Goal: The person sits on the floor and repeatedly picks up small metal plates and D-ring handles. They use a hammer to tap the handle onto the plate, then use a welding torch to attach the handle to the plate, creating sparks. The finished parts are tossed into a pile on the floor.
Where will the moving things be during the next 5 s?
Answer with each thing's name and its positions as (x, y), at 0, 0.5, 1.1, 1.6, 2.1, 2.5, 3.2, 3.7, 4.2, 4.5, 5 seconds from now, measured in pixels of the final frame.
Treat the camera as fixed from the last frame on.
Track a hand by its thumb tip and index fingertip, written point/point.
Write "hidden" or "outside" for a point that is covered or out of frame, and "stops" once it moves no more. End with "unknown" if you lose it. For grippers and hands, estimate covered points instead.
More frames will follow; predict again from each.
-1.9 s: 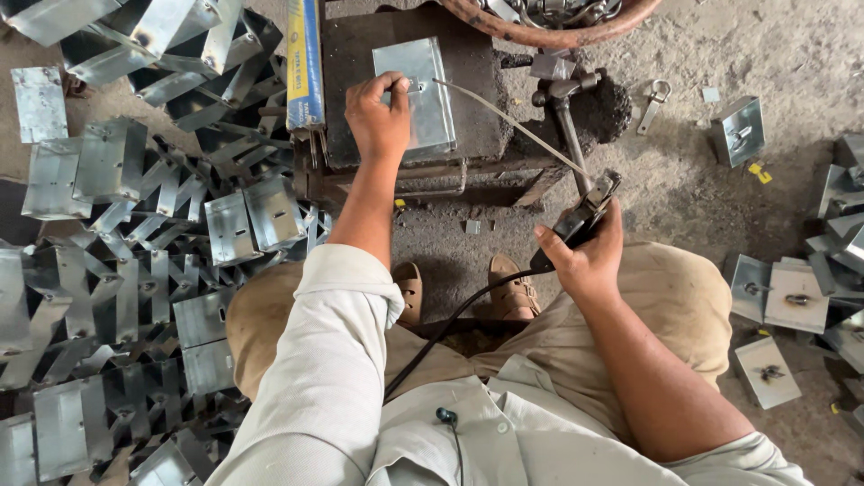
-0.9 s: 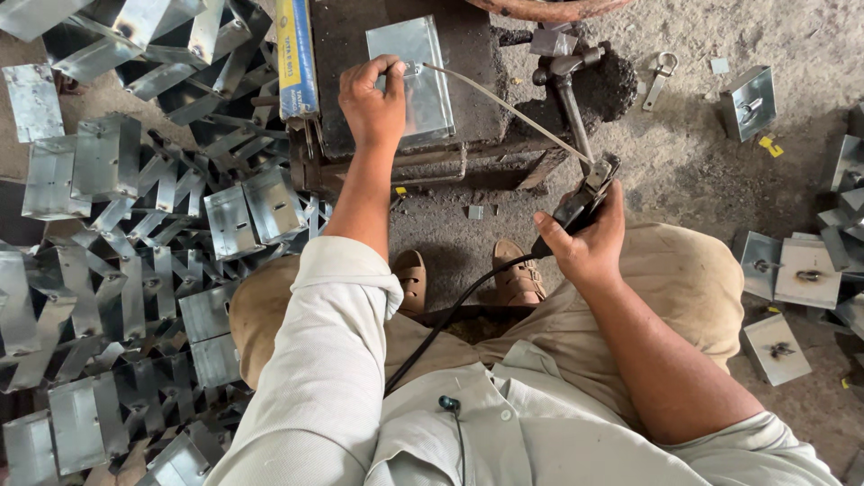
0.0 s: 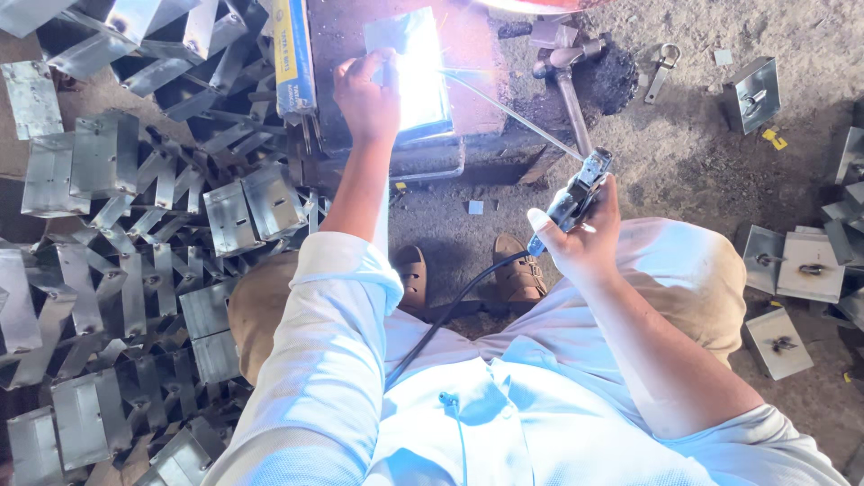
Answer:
black welding electrode holder with rod: (574, 203) (572, 202) (574, 199) (570, 198) (567, 196) (583, 186) (607, 173) (623, 180) (647, 168) (647, 172) (634, 152)
galvanized metal plate with D-ring fitted: (408, 73) (406, 73) (404, 73) (404, 74) (402, 73) (402, 73) (395, 74) (373, 60) (413, 82) (424, 75) (432, 83)
left hand: (394, 59)/(390, 54) (392, 58)/(388, 55) (394, 57)/(387, 56) (390, 60)/(386, 60) (388, 60)/(384, 58) (391, 55)/(385, 57) (431, 117)/(354, 100) (361, 113)/(341, 110) (364, 156)/(445, 136) (384, 128)/(361, 77) (390, 145)/(361, 66)
right hand: (534, 213)/(575, 193) (533, 213)/(573, 195) (535, 211)/(574, 188) (529, 211)/(568, 189) (525, 209)/(567, 191) (543, 198)/(585, 173) (600, 161)/(620, 143) (631, 162)/(645, 138) (649, 158)/(666, 143) (646, 160)/(667, 132) (604, 164)/(636, 132)

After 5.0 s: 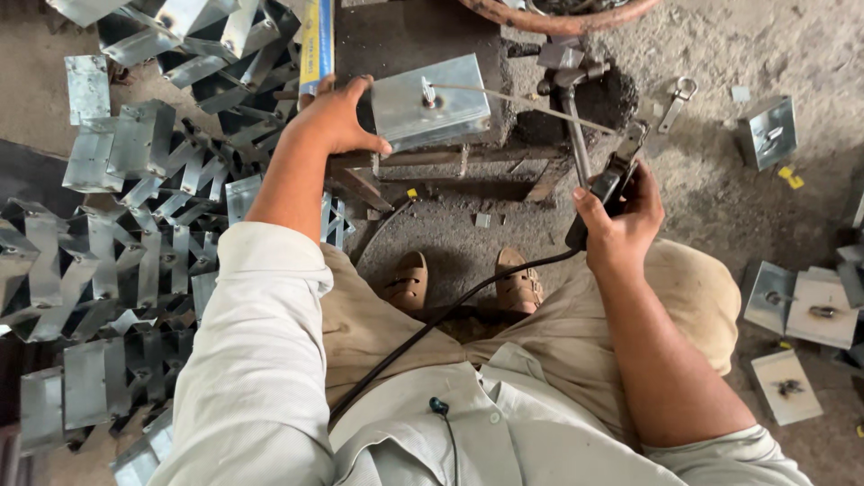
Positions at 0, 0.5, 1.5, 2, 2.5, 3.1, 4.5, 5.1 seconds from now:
black welding electrode holder with rod: (610, 182) (601, 182) (601, 178) (595, 180) (565, 192) (448, 249) (441, 243) (439, 244)
galvanized metal plate with D-ring fitted: (429, 101) (429, 101) (430, 97) (426, 96) (409, 100) stops
left hand: (384, 155)/(366, 80) (382, 158)/(365, 76) (385, 154)/(367, 75) (383, 152)/(364, 72) (446, 214)/(438, 175) (469, 263)/(475, 251) (472, 263)/(481, 251) (472, 265)/(482, 251)
right hand: (580, 191)/(614, 164) (577, 189)/(601, 169) (576, 187)/(599, 168) (570, 188)/(593, 165) (537, 213)/(571, 171) (404, 278)/(400, 236) (402, 270)/(390, 230) (400, 271)/(387, 231)

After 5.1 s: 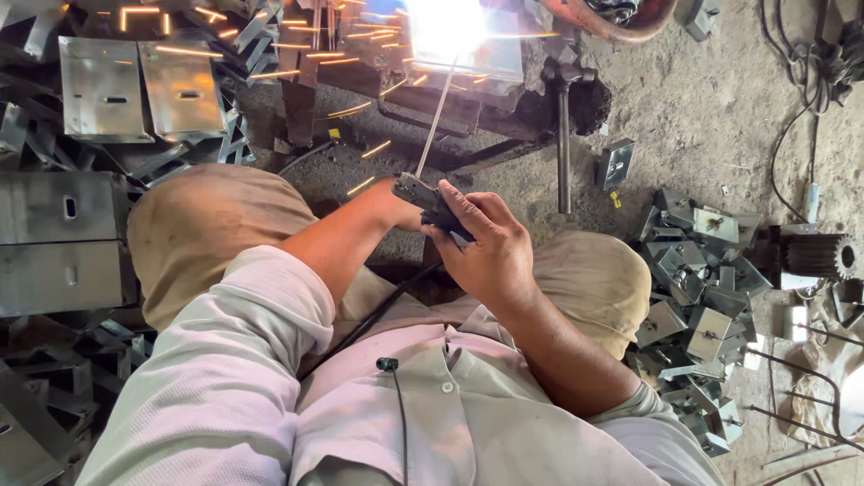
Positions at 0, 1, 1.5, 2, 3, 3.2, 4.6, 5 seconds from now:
black welding electrode holder with rod: (435, 207) (698, 258) (584, 299) (581, 282) hidden hidden hidden (641, 327)
galvanized metal plate with D-ring fitted: (464, 46) (464, 46) (469, 23) (704, 187) (818, 336) hidden hidden hidden
galvanized slotted metal plate: hidden hidden hidden hidden hidden hidden (149, 330) (502, 125)
left hand: (435, 233)/(442, 220) (436, 159)/(427, 135) (393, 61)/outside (632, 176)/(680, 121) (228, 170)/(193, 116) (59, 293)/outside (78, 374)/(110, 337) (463, 152)/(469, 148)
right hand: (430, 231)/(442, 184) (741, 252)/(697, 240) (589, 300)/(576, 291) (585, 282)/(577, 299) (681, 206)/(670, 215) (578, 145)/(581, 165) (512, 163)/(510, 175) (578, 146)/(571, 164)

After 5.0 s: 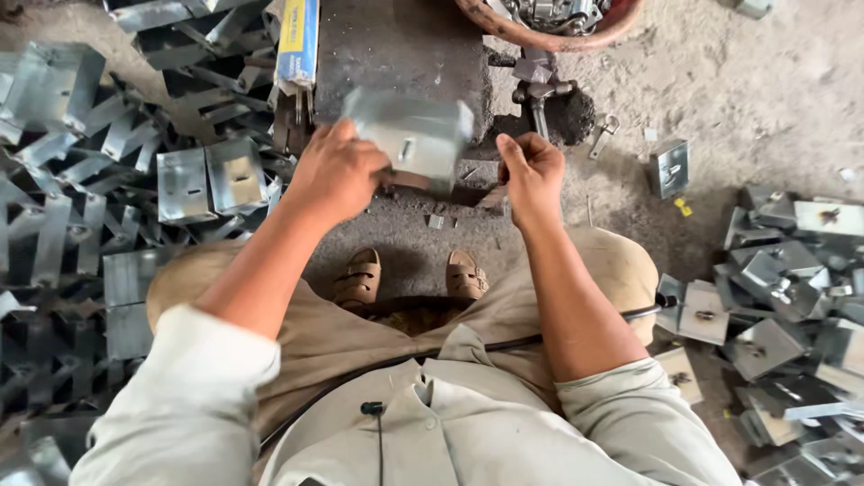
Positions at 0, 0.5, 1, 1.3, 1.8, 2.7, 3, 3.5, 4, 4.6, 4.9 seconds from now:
galvanized slotted metal plate: (408, 139) (408, 146) (418, 153) (424, 157) (434, 164) (404, 185) (383, 158) (404, 165) stops
steel D-ring handle with flat tab: hidden hidden hidden hidden hidden (424, 142) (408, 153) (397, 128) (397, 131) (390, 119) (397, 122)
ball-peen hammer: (539, 115) (539, 115) (539, 115) (539, 115) (539, 115) (539, 115) (539, 115) (546, 135) outside (479, 153) (544, 127)
left hand: (375, 170)/(383, 165) (401, 131)/(403, 108) outside outside (545, 41)/(519, 1) (409, 89)/(412, 99) (407, 108)/(414, 121) (397, 99)/(394, 99) (395, 100)/(396, 102) (380, 89)/(386, 82) (404, 106)/(401, 80)
right hand: (504, 139)/(506, 157) (441, 182)/(449, 168) (438, 192)/(455, 161) (446, 182)/(462, 156) (473, 168)/(480, 154) (455, 194)/(453, 185) (436, 195)/(437, 186) (545, 187)/(557, 158) (594, 193)/(627, 168) (484, 224)/(503, 182) (509, 214)/(526, 177)

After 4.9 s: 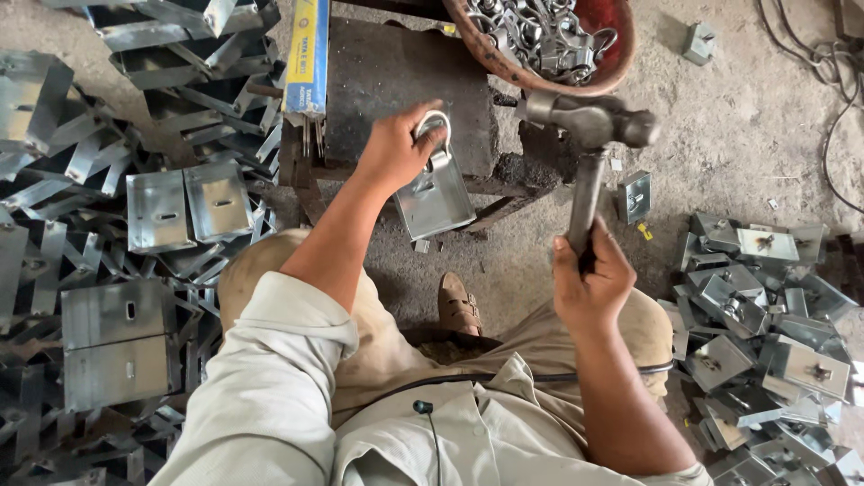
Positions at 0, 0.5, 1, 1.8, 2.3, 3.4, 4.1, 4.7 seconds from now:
galvanized slotted metal plate: (431, 186) (433, 177) (432, 178) (436, 175) (429, 173) (444, 105) (423, 123) (418, 120)
steel D-ring handle with flat tab: (433, 143) (432, 143) (428, 147) (431, 151) (420, 152) (430, 71) (427, 119) (423, 117)
ball-peen hammer: (589, 162) (536, 183) (548, 174) (531, 174) (476, 199) (548, 153) (552, 165) (564, 167)
left hand: (443, 129)/(440, 103) (424, 120)/(428, 117) (422, 113)/(419, 112) (433, 125)/(429, 117) (413, 128)/(405, 117) (441, 120)/(428, 132) (427, 103)/(421, 92) (423, 103)/(416, 96)
right hand: (562, 241)/(580, 208) (535, 251)/(552, 221) (552, 243)/(564, 217) (531, 244)/(549, 213) (498, 251)/(505, 226) (559, 205)/(565, 180) (544, 210)/(562, 190) (654, 312)/(673, 312)

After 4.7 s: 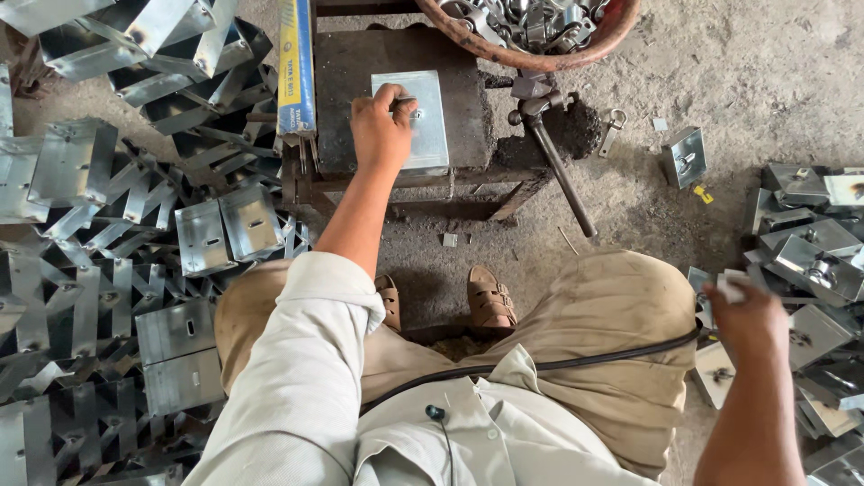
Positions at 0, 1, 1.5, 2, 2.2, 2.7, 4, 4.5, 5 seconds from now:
black welding electrode holder with rod: hidden (717, 190) (567, 210) (553, 224) (549, 225) (547, 224) stops
right hand: (705, 287)/(733, 285) (776, 195)/(715, 166) (534, 216)/(569, 195) (519, 227)/(552, 210) (517, 230)/(548, 211) (513, 230)/(543, 210) (512, 230)/(542, 214) (519, 226)/(546, 211) (511, 229)/(539, 213)

